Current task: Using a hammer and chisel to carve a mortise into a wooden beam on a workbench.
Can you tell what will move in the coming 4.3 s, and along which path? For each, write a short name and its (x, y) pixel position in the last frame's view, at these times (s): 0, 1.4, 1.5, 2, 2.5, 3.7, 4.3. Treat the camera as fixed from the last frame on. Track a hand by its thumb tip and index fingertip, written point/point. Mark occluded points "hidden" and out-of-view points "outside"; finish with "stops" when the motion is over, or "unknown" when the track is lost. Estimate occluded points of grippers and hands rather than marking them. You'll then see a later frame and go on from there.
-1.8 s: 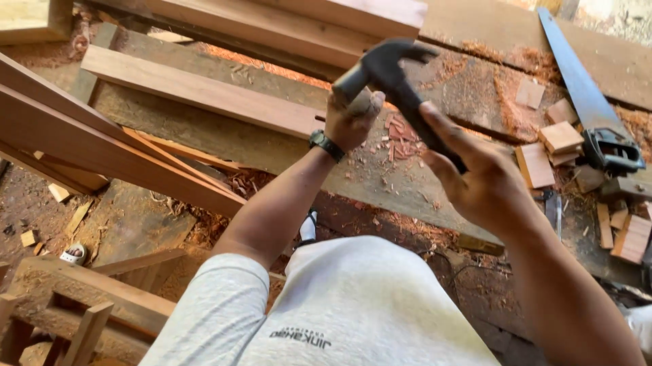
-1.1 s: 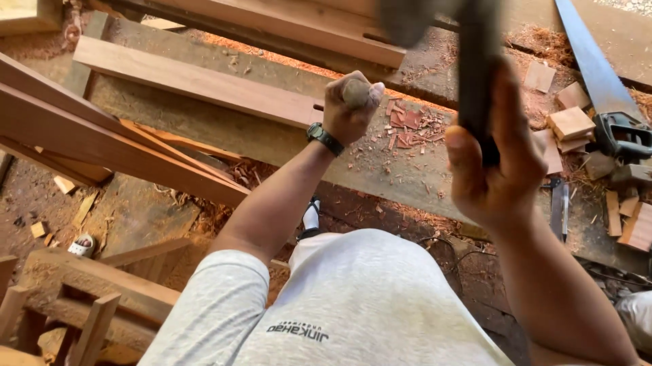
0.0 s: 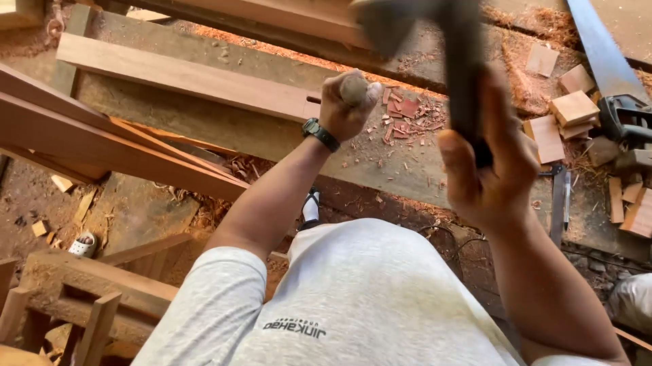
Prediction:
black claw hammer: (461, 61) (401, 120) (419, 110) (445, 116) (435, 121) (389, 85) (410, 70)
wooden-handled chisel: (351, 91) (358, 107) (370, 94) (332, 79) (337, 82) stops
left hand: (380, 87)/(367, 102) (386, 106)/(381, 114) (397, 92)/(398, 77) (360, 62)/(352, 79) (365, 65)/(357, 82) (367, 79)/(362, 81) (369, 77)/(361, 87)
right hand: (453, 142)/(491, 80) (417, 170)/(418, 123) (425, 172)/(438, 121) (445, 177)/(466, 128) (440, 183)/(456, 134) (412, 153)/(419, 95) (417, 140)/(432, 86)

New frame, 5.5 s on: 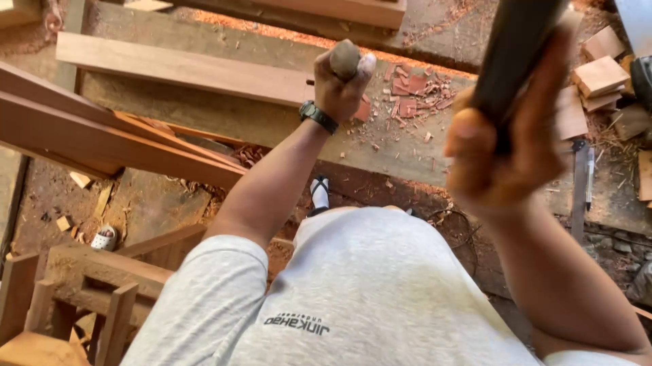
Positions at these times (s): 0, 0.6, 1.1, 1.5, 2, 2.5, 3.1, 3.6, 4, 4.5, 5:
black claw hammer: (514, 56) (414, 45) (460, 48) (432, 53) (393, 54) (384, 67) (384, 86) (408, 67) (379, 88) (377, 100) (401, 107)
wooden-handled chisel: (343, 65) (344, 68) (346, 70) (344, 76) (344, 77) (343, 74) (340, 83) (341, 81) (337, 83) (342, 90) (313, 94)
left hand: (371, 60)/(361, 73) (372, 61)/(361, 79) (373, 67)/(364, 76) (371, 72)/(358, 87) (370, 72)/(355, 90) (367, 76)/(357, 80) (363, 87)/(357, 86) (369, 76)/(357, 94) (364, 80)/(362, 75) (364, 88)/(364, 88) (387, 117)/(386, 117)
right hand: (475, 118)/(562, 50) (421, 118)/(428, 84) (445, 118)/(459, 78) (436, 125)/(463, 59) (419, 135)/(425, 76) (409, 133)/(414, 75) (403, 143)/(411, 89) (421, 136)/(444, 79) (406, 148)/(409, 93) (401, 150)/(400, 99) (422, 154)/(426, 107)

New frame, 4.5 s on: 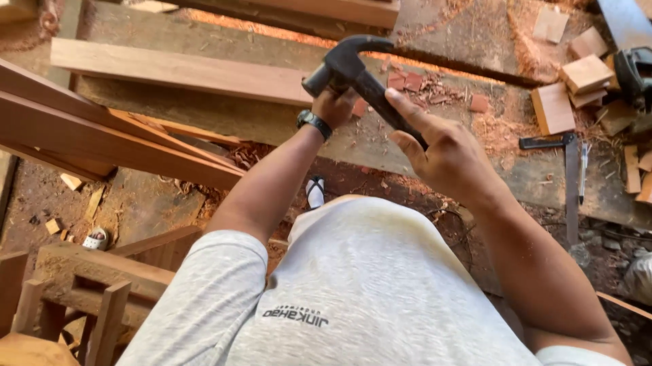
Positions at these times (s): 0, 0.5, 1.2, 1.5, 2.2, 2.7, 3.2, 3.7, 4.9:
black claw hammer: (372, 89) (395, 97) (463, 145) (470, 150) (466, 140) (466, 140) (466, 140) (466, 140) (451, 144)
wooden-handled chisel: (336, 87) (308, 91) (268, 97) (273, 74) (272, 32) (276, 31) (275, 35) (263, 79) (326, 5)
slotted wooden beam: (199, 76) (199, 76) (199, 76) (203, 59) (201, 29) (204, 35) (211, 44) (214, 68) (200, 76)
left hand: (358, 86)/(358, 86) (381, 113)/(380, 113) (296, 120)/(301, 69) (291, 98)/(293, 74) (292, 67)/(287, 47) (297, 66)/(292, 45) (292, 72)/(284, 47) (278, 81)/(298, 65) (338, 9)/outside
right hand: (395, 140)/(393, 89) (415, 143)/(419, 97) (458, 173)/(475, 151) (417, 137)/(437, 112) (334, 127)/(343, 112) (376, 159)/(380, 153) (366, 149)/(369, 134) (471, 191)/(491, 182) (439, 184)/(447, 182)

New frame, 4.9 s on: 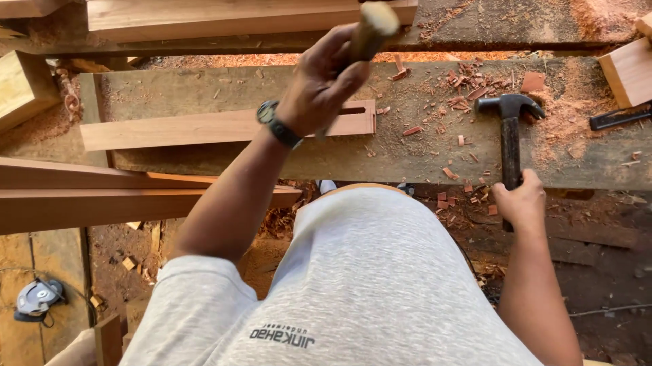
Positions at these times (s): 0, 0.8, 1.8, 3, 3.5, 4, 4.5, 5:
black claw hammer: (510, 147) (497, 203) (513, 191) (440, 133) (420, 133) (431, 128) (428, 135) (586, 174)
wooden-handled chisel: (351, 63) (408, 106) (413, 106) (391, 105) (395, 105) (397, 104) (399, 104) (400, 109)
left hand: (367, 68)/(371, 39) (437, 129)/(417, 112) (441, 128)/(425, 108) (417, 126)/(392, 126) (413, 135)/(418, 93) (412, 133)/(416, 125) (412, 133)/(411, 89) (409, 132)/(415, 97)
right hand: (501, 189)/(509, 185) (468, 212)/(477, 218) (479, 207)/(492, 209) (465, 190)/(477, 169) (444, 180)/(455, 160) (450, 182)/(457, 156) (458, 175)/(471, 161) (497, 174)/(493, 179)

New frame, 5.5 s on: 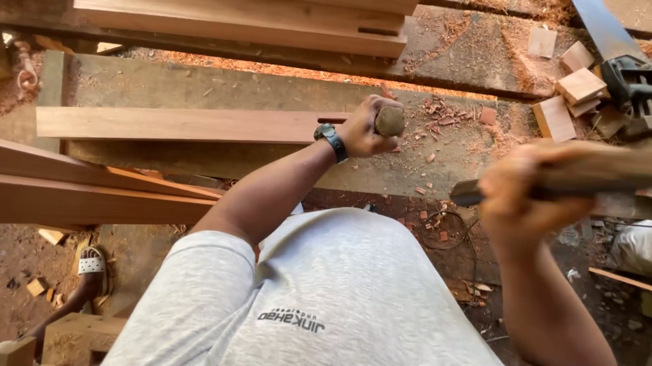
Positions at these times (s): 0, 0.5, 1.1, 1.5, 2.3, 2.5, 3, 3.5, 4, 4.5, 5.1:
black claw hammer: (581, 175) (589, 185) (587, 195) (573, 159) (419, 152) (428, 151) (470, 173) (462, 182) (449, 168) (450, 169) (449, 186)
wooden-handled chisel: (387, 122) (385, 125) (385, 127) (381, 131) (376, 133) (375, 130) (333, 57) (284, 128) (290, 119) (290, 118) (274, 109)
slotted wooden beam: (206, 125) (206, 125) (206, 125) (206, 125) (206, 125) (206, 125) (206, 125) (220, 127) (233, 127) (225, 131) (199, 127)
left hand: (396, 142)/(398, 109) (396, 145)/(396, 113) (394, 147)/(394, 116) (390, 151)/(392, 115) (386, 151)/(396, 131) (391, 153)/(391, 125) (365, 52)/(365, 49) (315, 137)/(314, 118) (306, 107)/(315, 106) (304, 110)/(315, 106) (304, 132)/(305, 101)
right hand: (527, 155)/(576, 156) (548, 155)/(581, 174) (524, 159)/(535, 151) (502, 157)/(525, 155) (434, 198)/(441, 177) (441, 191)/(445, 177) (450, 186)/(460, 192) (449, 185)/(472, 175) (438, 181)/(463, 170) (439, 188)/(466, 177) (435, 192)/(465, 177)

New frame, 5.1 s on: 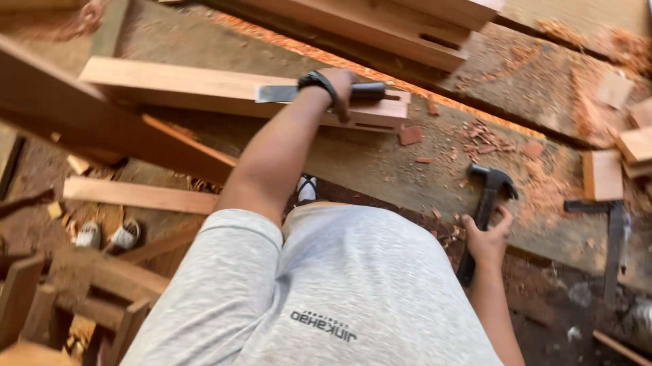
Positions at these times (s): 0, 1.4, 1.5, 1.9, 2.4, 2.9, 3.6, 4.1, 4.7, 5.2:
black claw hammer: (483, 213) (494, 191) (494, 191) (494, 191) (491, 189) (483, 192) (500, 190) (584, 194) (542, 176) (520, 150)
wooden-handled chisel: (321, 93) (325, 72) (323, 74) (317, 119) (389, 101) (456, 122) (451, 131) (446, 132) (408, 122) (389, 118)
left hand: (346, 123)/(354, 92) (350, 109)/(348, 78) (348, 112)/(346, 84) (339, 139)/(351, 113) (410, 110)/(404, 107) (487, 140)/(500, 135) (485, 149)/(450, 146) (482, 152)/(456, 150) (413, 126)/(413, 103) (410, 122)/(407, 98)
right hand: (465, 215)/(501, 207) (403, 223)/(400, 207) (414, 239)/(426, 238) (467, 234)/(492, 233) (466, 227)/(477, 233) (452, 239)/(458, 240) (464, 226)/(469, 231) (506, 235)/(518, 245) (513, 252)/(535, 250) (511, 246)/(532, 238)

